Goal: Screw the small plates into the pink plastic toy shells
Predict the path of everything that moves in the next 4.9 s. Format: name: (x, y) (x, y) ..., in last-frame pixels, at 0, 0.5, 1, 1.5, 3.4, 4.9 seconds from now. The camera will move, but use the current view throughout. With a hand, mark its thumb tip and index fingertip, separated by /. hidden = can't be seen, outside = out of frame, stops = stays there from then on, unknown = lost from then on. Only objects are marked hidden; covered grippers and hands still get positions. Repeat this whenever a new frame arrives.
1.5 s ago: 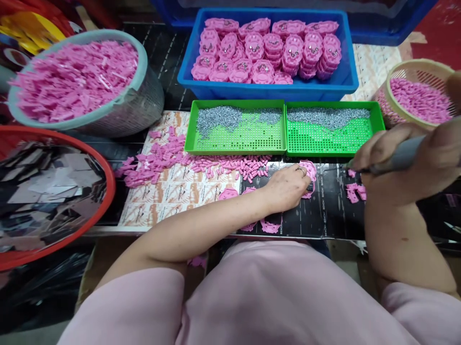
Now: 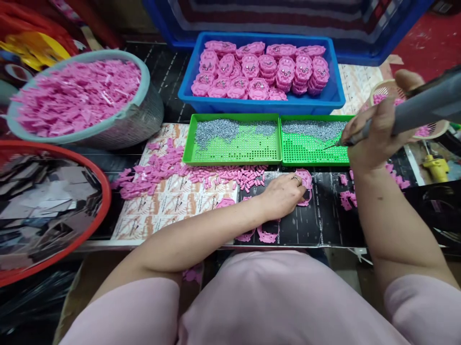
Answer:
grey electric screwdriver: (411, 113) (387, 103) (386, 139) (384, 190) (379, 191) hidden
left hand: (302, 198)/(300, 193) (300, 197)/(301, 193) (302, 199)/(301, 191) (302, 198)/(301, 192) (304, 197)/(302, 186) (302, 211)/(305, 189)
right hand: (393, 94)/(396, 90) (351, 100)/(357, 99) unknown

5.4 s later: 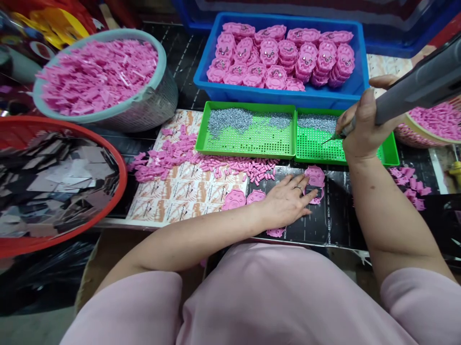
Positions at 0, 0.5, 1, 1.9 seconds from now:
grey electric screwdriver: (403, 96) (414, 90) (427, 175) (442, 185)
left hand: (310, 212)/(315, 190) (315, 212)/(321, 191) (315, 211)/(323, 192) (319, 203)/(316, 192)
right hand: (369, 87)/(374, 87) (374, 88)/(372, 87) (411, 158)/(413, 124) (419, 165)/(415, 137)

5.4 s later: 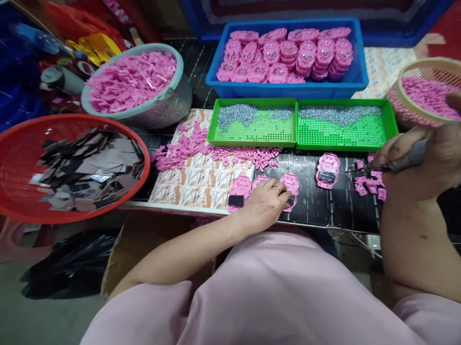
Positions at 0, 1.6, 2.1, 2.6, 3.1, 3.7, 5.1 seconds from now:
grey electric screwdriver: (416, 155) (385, 139) (374, 139) (388, 90) (397, 57) (381, 136) (374, 146)
pink toy shell with black plate: (289, 191) (305, 170) stops
left hand: (291, 201)/(290, 195) (304, 180)/(304, 177) (303, 180)/(302, 178) (304, 180)/(301, 179) (305, 181)/(301, 178) (310, 175)/(309, 166) (300, 181)/(302, 180)
right hand: (457, 119)/(441, 122) (368, 131)/(372, 103) (353, 131)/(353, 118) unknown

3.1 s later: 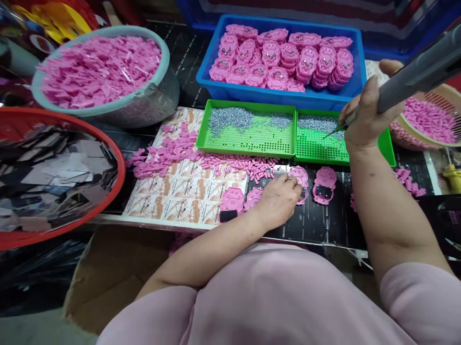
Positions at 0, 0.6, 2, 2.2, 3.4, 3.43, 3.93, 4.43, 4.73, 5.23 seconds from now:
grey electric screwdriver: (403, 86) (393, 177) (385, 189) (385, 189) (377, 192) (376, 191) (418, 172) (426, 100) (413, 99) (415, 99)
pink toy shell with black plate: (299, 184) (304, 184) (301, 184) (301, 183) (302, 185) (302, 185) (298, 187) (303, 193) stops
left hand: (300, 196)/(297, 192) (307, 192)/(306, 183) (296, 196)/(298, 195) (296, 197)/(297, 195) (298, 205)/(298, 187) (298, 205)/(298, 188) (296, 204)/(296, 188) (299, 212)/(304, 196) (300, 211)/(305, 199) (298, 209)/(307, 198)
right hand: (379, 75)/(386, 70) (421, 146)/(405, 119) (345, 176)/(347, 165) (333, 186)/(336, 167) (336, 181)/(343, 157) (337, 181)/(343, 158) (341, 184)/(350, 143) (396, 91)/(400, 80) (379, 91)/(380, 93) (379, 97)/(381, 92)

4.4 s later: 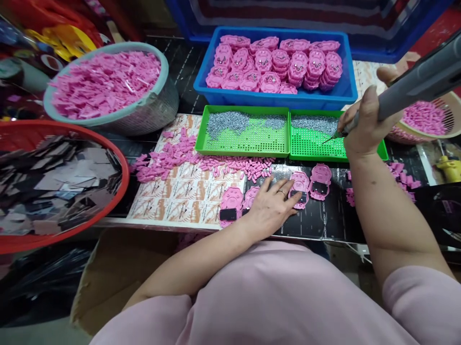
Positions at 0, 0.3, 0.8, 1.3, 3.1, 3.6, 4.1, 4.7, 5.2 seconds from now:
grey electric screwdriver: (403, 94) (391, 93) (393, 94) (366, 178) hidden hidden (364, 87) (353, 89) (356, 168)
pink toy shell with black plate: (299, 190) (299, 189) (300, 189) (301, 189) (308, 188) stops
pink toy shell with black plate: (250, 200) (250, 200) (250, 200) (250, 200) (253, 210) (269, 201) (287, 185) stops
left hand: (296, 209)/(301, 192) (297, 207)/(301, 195) (295, 206)/(303, 195) (294, 205)/(306, 196) (254, 221)/(257, 210) (268, 210)/(271, 204) (289, 197)/(287, 191) stops
right hand: (374, 87)/(380, 77) (359, 88)/(363, 90) (360, 93)/(364, 89) (343, 165)/(346, 144) unknown

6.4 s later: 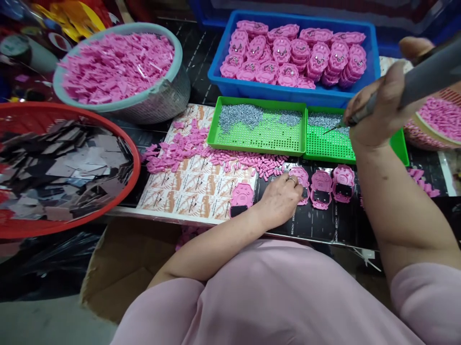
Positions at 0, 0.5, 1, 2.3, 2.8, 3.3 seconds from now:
grey electric screwdriver: hidden (386, 72) hidden (390, 67) (382, 62) hidden

